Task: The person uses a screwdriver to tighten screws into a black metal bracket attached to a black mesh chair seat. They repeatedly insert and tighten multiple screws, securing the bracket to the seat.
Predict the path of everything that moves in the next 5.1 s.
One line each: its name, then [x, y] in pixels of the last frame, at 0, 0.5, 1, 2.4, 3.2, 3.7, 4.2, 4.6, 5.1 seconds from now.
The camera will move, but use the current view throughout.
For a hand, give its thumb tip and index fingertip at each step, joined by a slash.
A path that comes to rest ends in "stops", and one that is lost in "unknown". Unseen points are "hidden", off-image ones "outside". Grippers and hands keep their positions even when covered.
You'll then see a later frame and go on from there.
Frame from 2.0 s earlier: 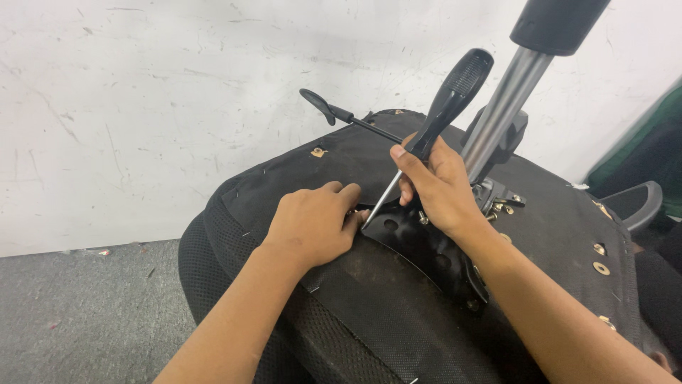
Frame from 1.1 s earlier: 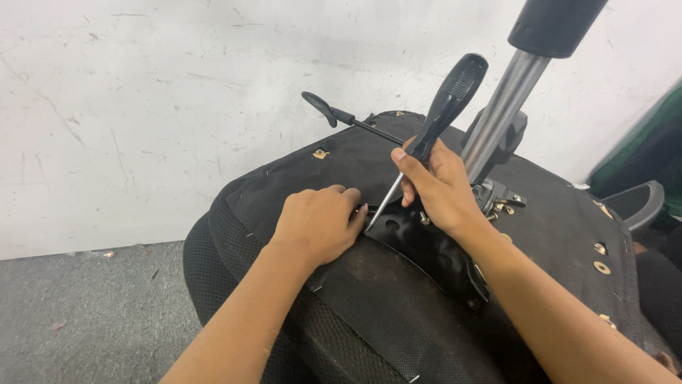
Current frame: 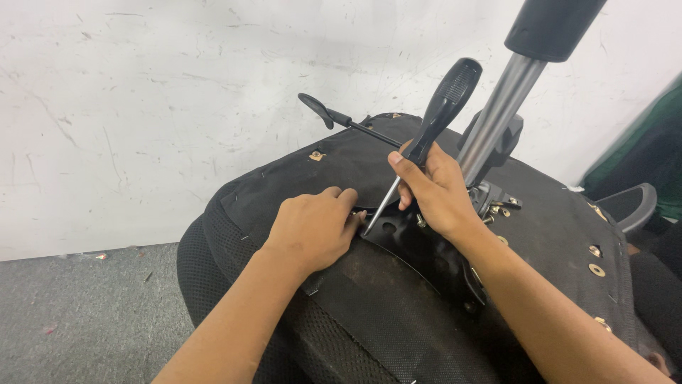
black-handled screwdriver: [424, 141] [424, 142] [423, 142] [422, 140] [451, 143] [513, 209] [497, 224] [478, 241] [475, 242]
left hand: [360, 215]/[343, 211] [367, 223]/[335, 221] [362, 211]/[346, 213] [361, 204]/[351, 202] [364, 199]/[343, 210] [334, 204]/[341, 191] [370, 209]/[341, 200] [371, 205]/[349, 201] [362, 197]/[346, 198]
right hand: [395, 155]/[398, 162] [395, 156]/[399, 164] [395, 155]/[398, 163] [393, 156]/[398, 163] [435, 162]/[433, 161] [483, 223]/[499, 231] [462, 219]/[479, 232] [452, 244]/[471, 257] [458, 249]/[468, 254]

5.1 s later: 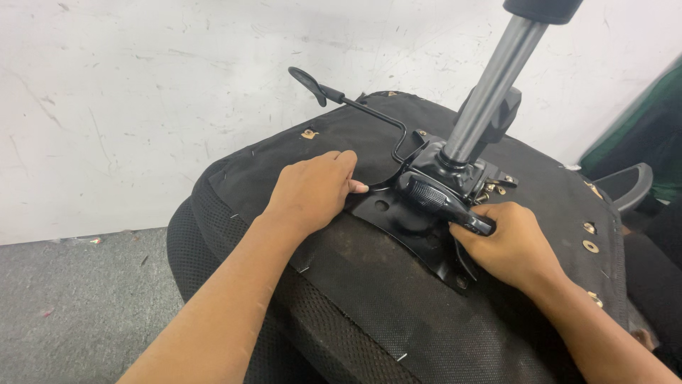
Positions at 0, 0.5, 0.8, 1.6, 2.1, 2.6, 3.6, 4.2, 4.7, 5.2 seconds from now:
black-handled screwdriver: [471, 220] [472, 221] [471, 222] [467, 224] [470, 222] [472, 220] [473, 221] [475, 218] [489, 193] [401, 92]
left hand: [356, 175]/[339, 176] [352, 173]/[338, 178] [351, 173]/[338, 178] [356, 174]/[337, 178] [353, 173]/[336, 179] [340, 172]/[337, 176] [348, 194]/[351, 182] stops
right hand: [454, 227]/[463, 232] [454, 228]/[464, 232] [455, 228]/[461, 229] [453, 230]/[460, 230] [453, 227]/[463, 231] [454, 227]/[465, 231] [439, 223]/[462, 240] [444, 221]/[463, 230] [450, 194]/[471, 217] [405, 107]/[387, 113]

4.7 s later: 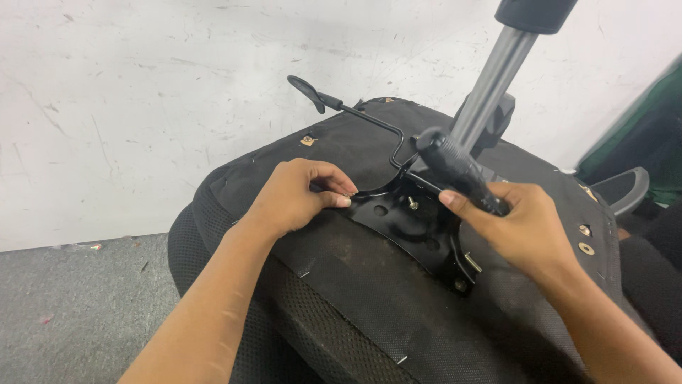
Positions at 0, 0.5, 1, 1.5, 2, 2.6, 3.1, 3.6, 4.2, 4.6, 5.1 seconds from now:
black-handled screwdriver: [486, 198] [398, 100] [391, 92] [378, 106] [365, 106] [371, 106] [372, 107] [356, 105] [365, 108] [359, 104] [376, 111]
left hand: [346, 202]/[350, 191] [351, 201]/[347, 192] [345, 200]/[336, 152] [344, 201]/[339, 171] [351, 197]/[337, 190] [354, 201]/[346, 191] [350, 199]/[343, 193] [351, 198]/[351, 185] [354, 194]/[341, 186] [349, 194]/[341, 192] [352, 197]/[348, 183]
right hand: [448, 200]/[469, 222] [402, 114]/[385, 120] [388, 106]/[373, 110] [356, 138]/[361, 118] [348, 151]/[343, 143] [348, 158]/[350, 150] [349, 160]/[343, 149] [346, 166]/[342, 155] [343, 167]/[349, 160] [349, 162]/[343, 147] [347, 167]/[354, 162]

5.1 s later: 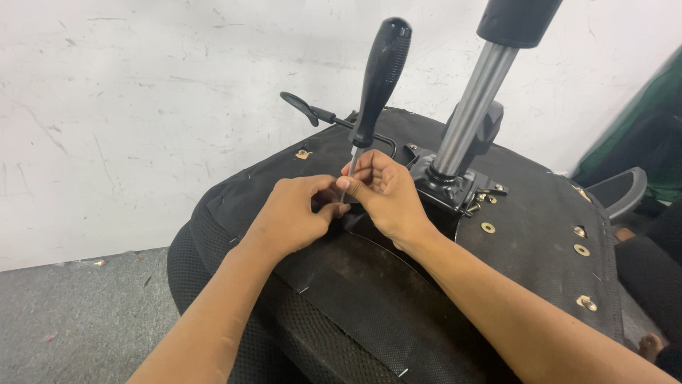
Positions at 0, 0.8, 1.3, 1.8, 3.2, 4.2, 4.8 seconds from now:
black-handled screwdriver: [365, 125] [338, 124] [329, 131] [343, 129] [358, 124] [361, 123] [364, 125]
left hand: [345, 210]/[341, 196] [340, 206]/[334, 204] [346, 204]/[338, 192] [334, 207]/[342, 201] [348, 192]/[348, 183] [354, 186]/[347, 172] [353, 188]/[352, 171]
right hand: [340, 180]/[346, 175] [334, 173]/[332, 169] [328, 177]/[332, 174] [339, 173]/[337, 165] [346, 170]/[341, 164] [351, 156]/[352, 126] [356, 145]/[352, 123]

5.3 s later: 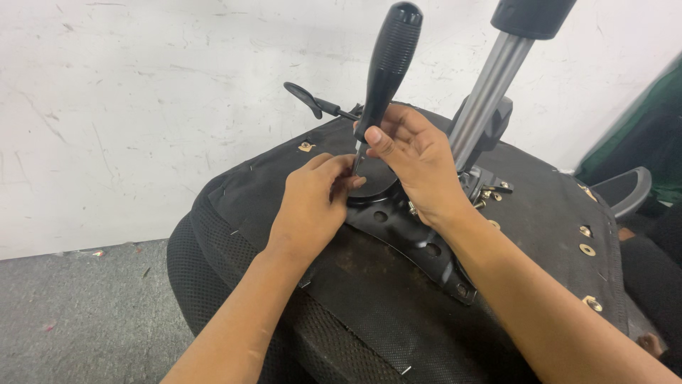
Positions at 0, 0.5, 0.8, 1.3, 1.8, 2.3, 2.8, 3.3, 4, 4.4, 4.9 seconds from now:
black-handled screwdriver: [372, 117] [361, 113] [358, 114] [358, 117] [358, 118] [358, 117] [360, 119] [362, 119] [368, 116] stops
brass-colored screw: hidden [472, 263] [472, 262] [479, 268] [462, 281] [461, 284] stops
right hand: [377, 127]/[368, 111] [466, 178]/[460, 188] [482, 272]/[472, 255] [494, 271]/[482, 257] [474, 281]/[466, 269] [473, 285]/[471, 276] [473, 292]/[472, 282] [486, 285]/[471, 280] [393, 159]/[382, 141] [372, 143]/[361, 130] [371, 142]/[359, 128]

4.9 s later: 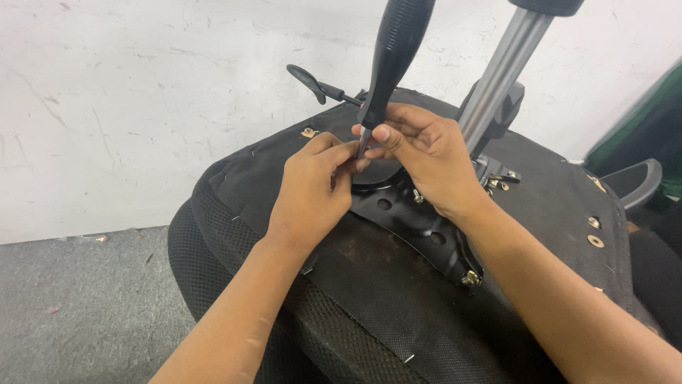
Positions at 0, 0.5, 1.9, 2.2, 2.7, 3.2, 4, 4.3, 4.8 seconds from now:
left hand: [350, 164]/[364, 147] [348, 163]/[362, 147] [356, 168]/[359, 155] [352, 168]/[358, 155] [353, 168]/[358, 146] [354, 167]/[358, 151] [364, 166]/[360, 154] stops
right hand: [379, 126]/[365, 112] [376, 128]/[363, 111] [388, 119]/[367, 104] [384, 122]/[366, 108] [377, 131]/[376, 110] [383, 125]/[373, 110] [384, 124]/[374, 109] [381, 127]/[382, 113] [386, 130]/[383, 109]

